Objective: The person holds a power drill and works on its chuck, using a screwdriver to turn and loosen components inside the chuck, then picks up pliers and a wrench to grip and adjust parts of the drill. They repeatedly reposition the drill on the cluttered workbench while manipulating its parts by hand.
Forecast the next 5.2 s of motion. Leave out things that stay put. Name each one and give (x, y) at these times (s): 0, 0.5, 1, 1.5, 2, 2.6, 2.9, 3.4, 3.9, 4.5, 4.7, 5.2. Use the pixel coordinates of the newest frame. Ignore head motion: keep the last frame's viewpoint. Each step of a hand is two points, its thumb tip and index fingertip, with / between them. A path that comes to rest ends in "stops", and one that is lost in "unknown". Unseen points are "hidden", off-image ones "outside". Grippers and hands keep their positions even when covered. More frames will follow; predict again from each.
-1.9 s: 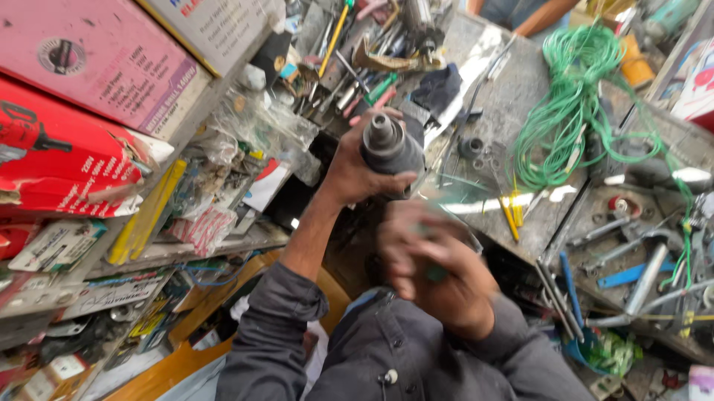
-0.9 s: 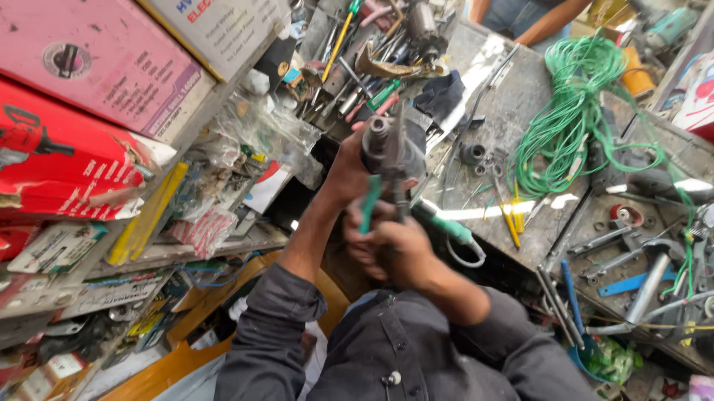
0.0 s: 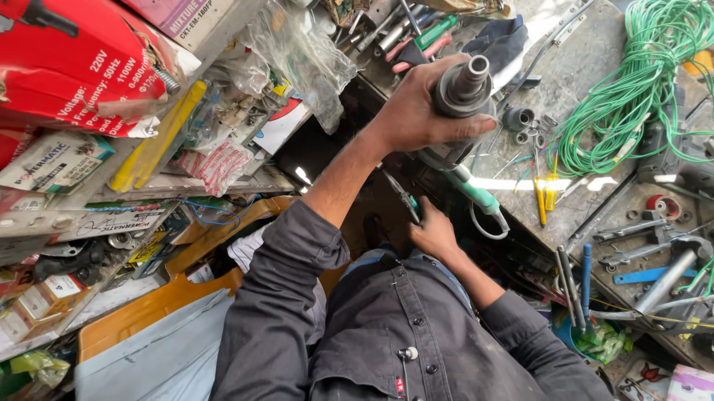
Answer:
grey and green power drill: (457, 114) (459, 115) (459, 112) (459, 113) (457, 108) (463, 106) (491, 107) (499, 85) (498, 78) (496, 74) stops
green-handled long-nose pliers: (408, 202) (400, 189) (396, 191) (399, 193) (395, 179) (514, 206) (535, 162) (530, 119) (485, 43) (457, 24) stops
left hand: (490, 131)/(482, 92) (490, 128)/(482, 96) (486, 123)/(484, 92) (485, 125)/(483, 92) (483, 118)/(480, 90) (496, 106)/(473, 68) (490, 79)/(465, 61) (485, 71)/(460, 57) (475, 74)/(454, 57) (489, 67)/(462, 47) (491, 69)/(463, 49) (491, 73)/(465, 47)
right hand: (409, 222)/(420, 195) (394, 202)/(408, 167) (388, 201)/(399, 177) (389, 201)/(382, 187) (381, 186)/(393, 146) (494, 241)/(494, 218) (514, 199)/(513, 176) (526, 150)/(510, 118) (515, 42)/(476, 3) (499, 4)/outside outside outside

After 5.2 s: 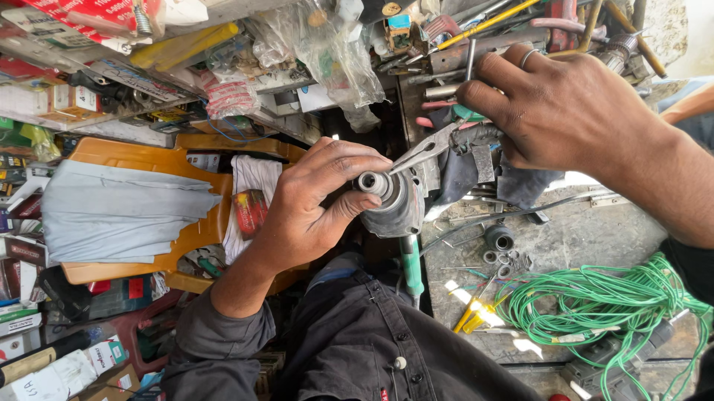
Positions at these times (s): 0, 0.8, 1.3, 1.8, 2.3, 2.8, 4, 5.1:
grey and green power drill: (392, 204) (392, 207) (388, 211) (379, 211) (386, 203) (390, 204) (395, 188) (375, 208)
green-handled long-nose pliers: (455, 135) (482, 156) (497, 158) (545, 184) (398, 337) outside (357, 232) outside
left hand: (384, 202)/(384, 165) (383, 190)/(376, 167) (386, 186)/(381, 164) (370, 217)/(381, 148) (389, 242)/(414, 177) (389, 242)/(415, 173) (398, 228)/(421, 168) (403, 234)/(411, 198)
right hand: (511, 136)/(479, 88) (510, 181)/(504, 133) (513, 190)/(513, 144) (509, 238)/(491, 194) (414, 362)/(411, 310) (375, 314)/(368, 312) (342, 280)/(340, 252) outside/(430, 399)

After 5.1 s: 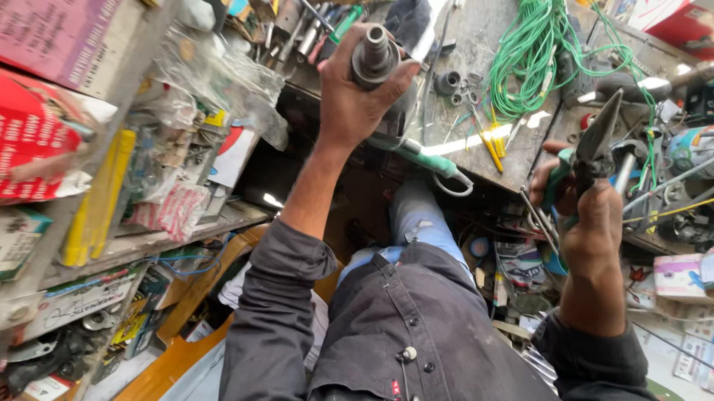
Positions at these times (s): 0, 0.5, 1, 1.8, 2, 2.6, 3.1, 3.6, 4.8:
green-handled long-nose pliers: (585, 165) (431, 72) (418, 71) (409, 121) (426, 162) (512, 92) (425, 47) (411, 42) (485, 74)
left hand: (415, 72)/(391, 48) (416, 74)/(391, 43) (413, 79)/(390, 46) (414, 86)/(394, 47) (408, 85)/(388, 46) (401, 89)/(381, 52) (405, 95)/(383, 51) (405, 98)/(383, 55) (405, 87)/(386, 51)
right hand: (594, 195)/(550, 154) (422, 132)/(444, 83) (411, 130)/(436, 85) (407, 149)/(419, 92) (440, 180)/(445, 119) (499, 102)/(498, 87) (434, 56)/(419, 29) (423, 43)/(414, 21) (468, 74)/(482, 68)

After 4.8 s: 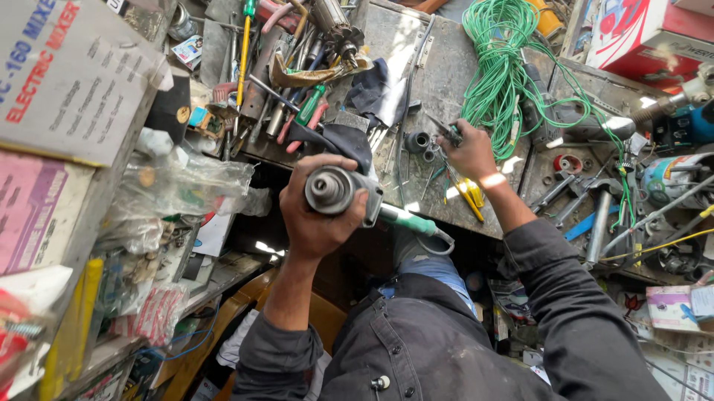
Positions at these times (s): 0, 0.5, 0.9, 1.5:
grey and green power drill: (340, 194) (341, 185) (340, 172) (335, 177)
green-handled long-nose pliers: (451, 133) (480, 188) (575, 319) (494, 239)
left hand: (363, 191)/(340, 162) (370, 165)/(336, 151) (375, 148)/(326, 139) (369, 151)/(282, 136)
right hand: (435, 134)/(447, 126) (475, 216)/(454, 169) (503, 337)/(488, 293) (439, 268)/(423, 254)

